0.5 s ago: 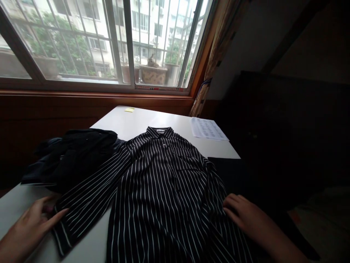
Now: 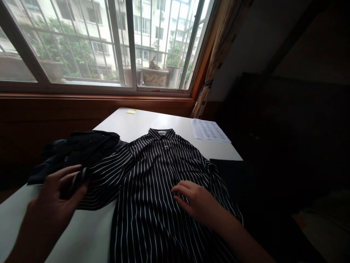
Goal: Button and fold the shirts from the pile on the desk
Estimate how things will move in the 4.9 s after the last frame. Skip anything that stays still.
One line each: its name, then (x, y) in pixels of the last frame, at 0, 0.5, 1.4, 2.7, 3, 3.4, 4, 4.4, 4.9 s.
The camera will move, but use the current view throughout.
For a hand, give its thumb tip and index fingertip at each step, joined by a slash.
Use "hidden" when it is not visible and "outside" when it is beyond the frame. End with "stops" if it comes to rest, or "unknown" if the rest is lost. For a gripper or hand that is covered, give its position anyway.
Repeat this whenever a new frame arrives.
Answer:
black shirt with white stripes: (163, 190) (170, 191) (173, 190) (174, 190) (173, 190) (174, 190) (173, 188) stops
left hand: (95, 183)/(86, 166) (152, 235)/(161, 236) (161, 232)/(168, 219) (166, 220)/(171, 212) (170, 212)/(171, 214) (165, 197)/(166, 198) (166, 194)/(164, 196) stops
right hand: (178, 197)/(173, 195) (183, 190)/(179, 190) (177, 213)/(174, 211) (178, 215)/(177, 208) (181, 204)/(183, 204) (171, 224)/(170, 214) (167, 229)/(169, 212) (167, 222)/(168, 217) (169, 205)/(170, 208)

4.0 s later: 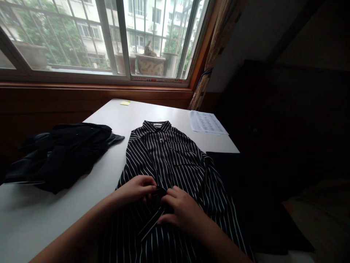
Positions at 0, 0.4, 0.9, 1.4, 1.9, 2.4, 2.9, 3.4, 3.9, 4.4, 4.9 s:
left hand: (158, 189)/(157, 191) (158, 189)/(156, 191) (158, 188)/(157, 189) (159, 195)/(159, 194) (160, 190)/(158, 196) (161, 196)/(160, 197) (161, 198)/(160, 198) (160, 198)/(159, 199) (161, 200)/(159, 201) (161, 200)/(160, 201) (160, 197)/(159, 200)
right hand: (159, 224)/(162, 206) (159, 218)/(160, 212) (161, 201)/(162, 203) (164, 194)/(166, 201) (164, 194)/(167, 200) (163, 195)/(167, 202) (165, 198)/(163, 192) (168, 197)/(163, 201) (170, 199)/(163, 202) stops

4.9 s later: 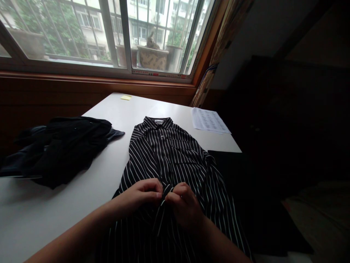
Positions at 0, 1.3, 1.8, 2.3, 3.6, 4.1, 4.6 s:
black shirt with white stripes: (167, 180) (166, 181) (157, 181) (146, 183) (137, 182) stops
right hand: (172, 198)/(166, 201) (215, 168)/(211, 163) (193, 188)/(188, 178) (175, 201)/(171, 200) (230, 184)/(218, 172) (251, 161)/(247, 155) (168, 161)/(162, 154)

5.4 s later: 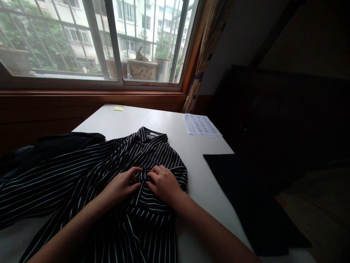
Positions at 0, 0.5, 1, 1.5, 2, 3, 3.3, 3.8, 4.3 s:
black shirt with white stripes: (137, 191) (137, 190) (135, 190) (134, 196) (134, 198) (135, 201) stops
left hand: (141, 183)/(143, 171) (143, 180)/(148, 179) (142, 174)/(140, 176) (146, 184)/(141, 189) (148, 186)/(143, 190) (150, 191)/(149, 193) (150, 193)/(150, 195) (152, 198)/(151, 196) (148, 194)/(151, 193)
right hand: (149, 182)/(149, 178) (149, 180)/(148, 180) (134, 215)/(137, 204) (151, 212)/(155, 200) (150, 202)/(153, 205) (156, 194)/(153, 196) (158, 193)/(154, 195) stops

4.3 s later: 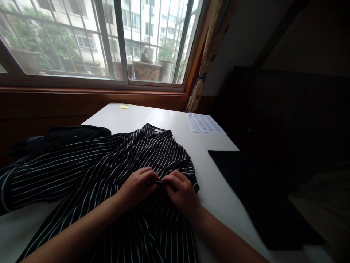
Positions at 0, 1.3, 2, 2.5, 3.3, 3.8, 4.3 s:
black shirt with white stripes: (143, 189) (143, 188) (143, 188) (141, 189) (144, 192) (153, 198) hidden
left hand: (155, 184)/(158, 183) (155, 183)/(158, 183) (152, 176)/(158, 174) (150, 170)/(154, 163) (142, 168)/(146, 162) (97, 245)/(111, 217) unknown
right hand: (166, 183)/(161, 182) (164, 186)/(161, 183) (170, 181)/(167, 179) (197, 159)/(198, 157) (197, 192)/(197, 177) (237, 223)/(220, 194) (241, 193)/(229, 175)

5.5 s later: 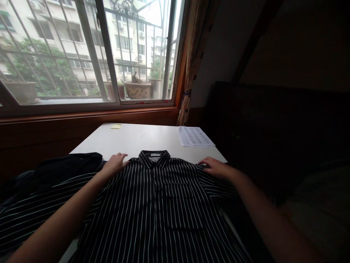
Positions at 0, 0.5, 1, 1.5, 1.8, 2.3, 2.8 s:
left hand: (128, 162)/(128, 157) (133, 155)/(134, 156) (141, 169)/(142, 162) unknown

